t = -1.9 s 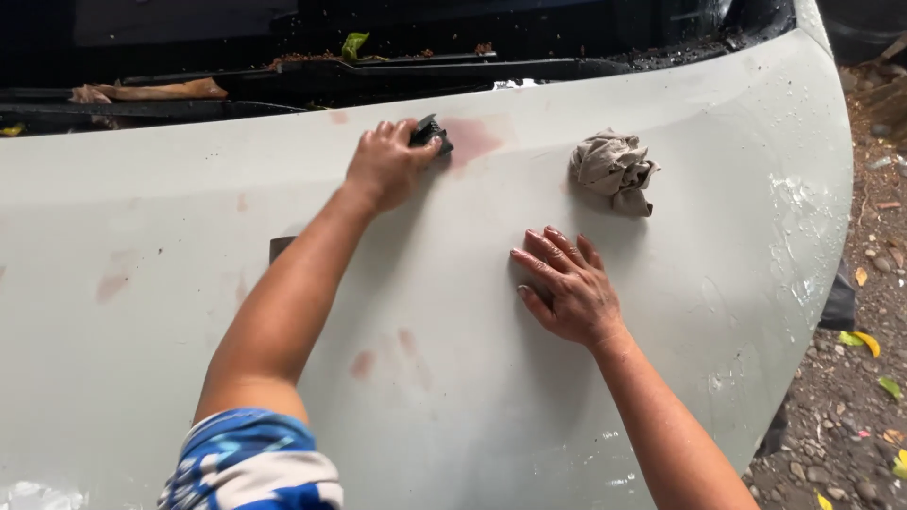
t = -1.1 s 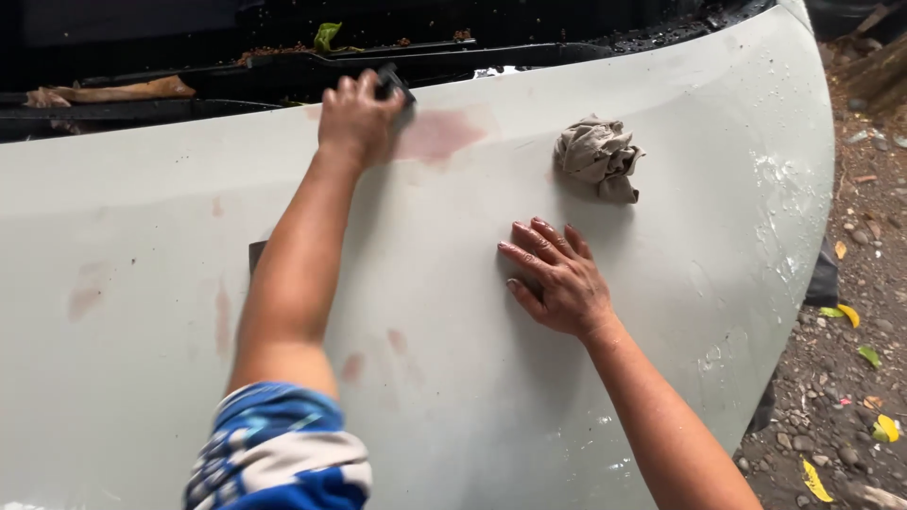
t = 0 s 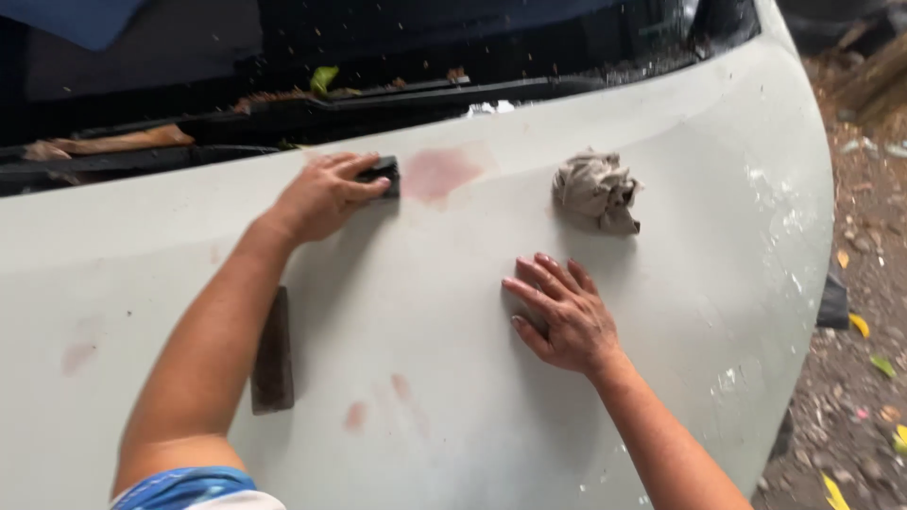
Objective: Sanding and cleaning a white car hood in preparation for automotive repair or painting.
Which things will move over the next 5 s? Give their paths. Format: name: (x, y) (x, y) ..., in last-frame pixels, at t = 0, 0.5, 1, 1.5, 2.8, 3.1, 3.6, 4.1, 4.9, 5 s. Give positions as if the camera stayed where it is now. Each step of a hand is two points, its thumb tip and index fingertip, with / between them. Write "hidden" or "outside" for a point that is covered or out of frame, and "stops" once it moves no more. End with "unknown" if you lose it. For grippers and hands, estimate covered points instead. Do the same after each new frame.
black sanding block wrapped in sandpaper: (377, 177) (378, 170) (395, 121) (347, 149) (329, 174) (370, 124) (395, 134) (398, 149) (361, 158) (453, 146)
left hand: (374, 195)/(394, 182) (373, 183)/(397, 176) (434, 110)/(425, 106) (396, 160)/(380, 143) (387, 168)/(372, 145) (427, 122)/(407, 96) (452, 133)/(435, 116) (452, 139)/(436, 120) (397, 120)/(386, 112) (503, 118)/(484, 98)

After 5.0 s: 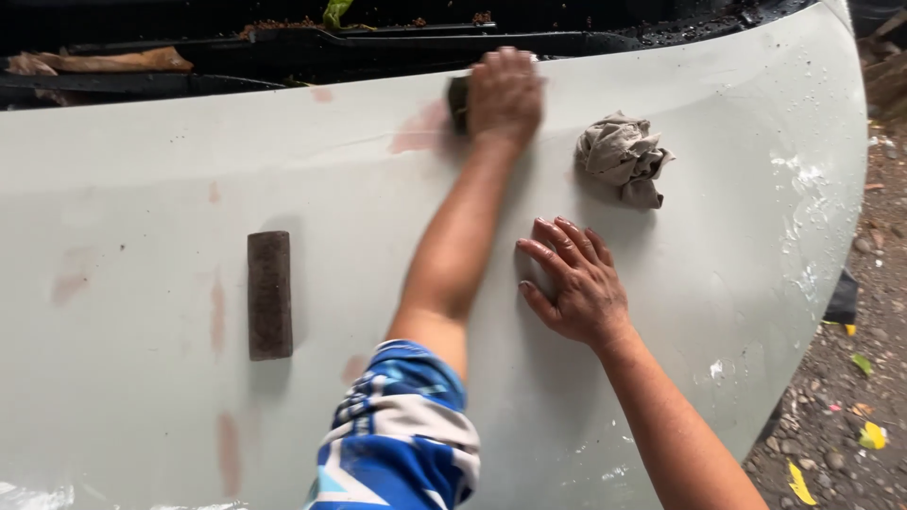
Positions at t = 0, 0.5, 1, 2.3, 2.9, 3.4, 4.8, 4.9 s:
black sanding block wrapped in sandpaper: (482, 102) (379, 121) (364, 121) (379, 176) (489, 235) (498, 227) (493, 222) (486, 235)
left hand: (536, 76)/(518, 54) (429, 118)/(418, 102) (418, 115)/(410, 101) (427, 169)/(422, 162) (558, 208)/(523, 201) (471, 150)/(401, 132) (480, 243)/(471, 201) (511, 259)/(464, 216)
right hand: (526, 284)/(524, 240) (531, 284)/(531, 241) (528, 284)/(527, 240) (532, 286)/(533, 243) (542, 285)/(550, 250) (540, 282)/(547, 251) (539, 274)/(540, 241) (534, 263)/(539, 232)

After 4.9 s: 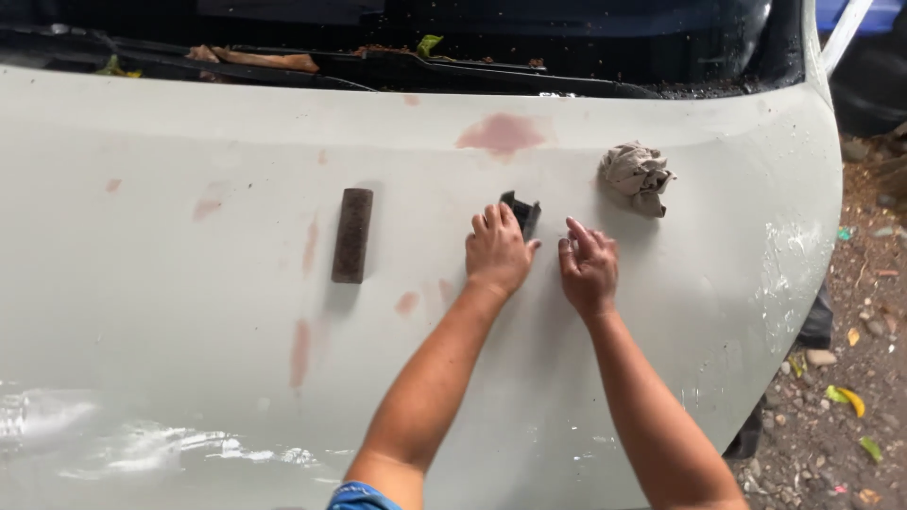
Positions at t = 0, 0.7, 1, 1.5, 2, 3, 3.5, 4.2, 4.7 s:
black sanding block wrapped in sandpaper: (517, 217) (516, 161) (479, 122) (539, 97) (533, 97) (513, 109) (620, 114) (569, 124) (567, 121)
left hand: (534, 243)/(500, 203) (314, 251)/(288, 230) (324, 259)/(296, 235) (319, 238)/(295, 200) (326, 233)/(297, 194) (321, 230)/(292, 195) (319, 232)/(292, 190) (313, 233)/(285, 192) (312, 236)/(284, 197)
right hand: (554, 247)/(560, 223) (515, 174)/(513, 150) (492, 128)/(491, 113) (535, 116)/(550, 70) (526, 114)/(538, 76) (512, 129)/(517, 88) (610, 128)/(635, 94) (560, 145)/(577, 101) (554, 169)/(571, 109)

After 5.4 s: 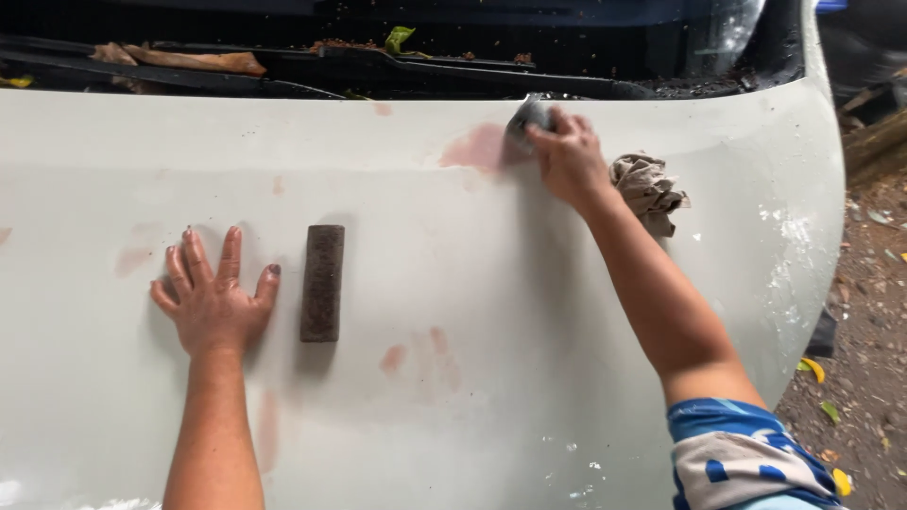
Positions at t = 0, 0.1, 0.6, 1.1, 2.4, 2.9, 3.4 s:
black sanding block wrapped in sandpaper: (531, 125) (531, 136) (586, 100) (523, 103) hidden hidden (495, 105)
left hand: (272, 273)/(234, 229) (272, 272)/(234, 228) (272, 272)/(233, 228) (268, 272)/(229, 230) (257, 258)/(215, 215) stops
right hand: (547, 135)/(538, 121) (543, 149)/(533, 133) (561, 118)/(553, 109) (535, 126)/(524, 109) unknown

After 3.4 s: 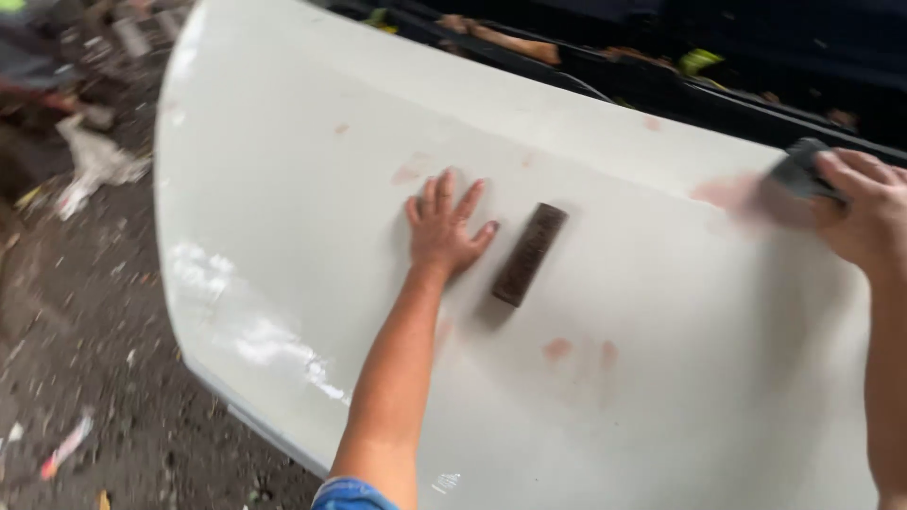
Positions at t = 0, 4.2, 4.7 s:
black sanding block wrapped in sandpaper: (805, 170) hidden (734, 177)
left hand: (494, 228)/(482, 180) (470, 303)/(451, 253) (469, 295)/(455, 304)

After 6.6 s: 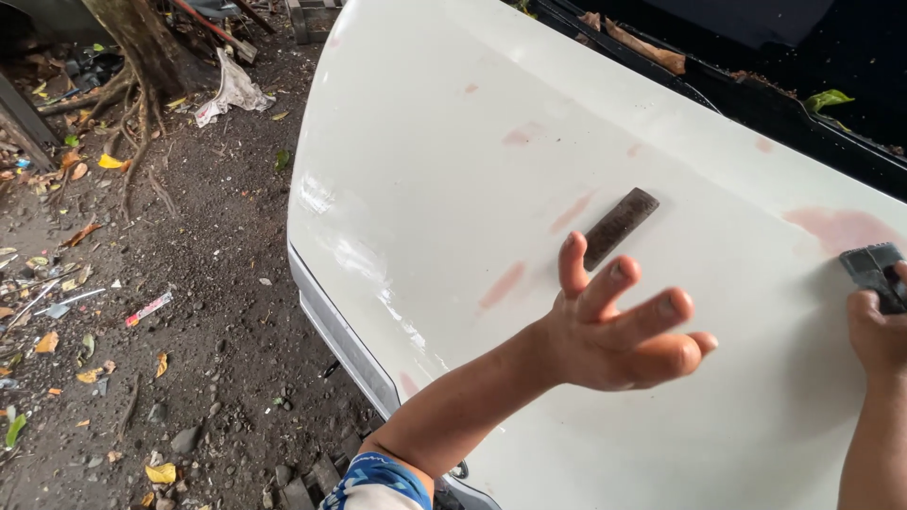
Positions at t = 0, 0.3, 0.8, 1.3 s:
black sanding block wrapped in sandpaper: (876, 273) (882, 280) (890, 288) hidden
left hand: (699, 338)/(657, 353) (635, 266)/(614, 267) (587, 240)/(580, 219) (588, 258)/(584, 232)
right hand: (870, 301)/(895, 275) (877, 312)/(879, 307) (884, 307)/outside unknown

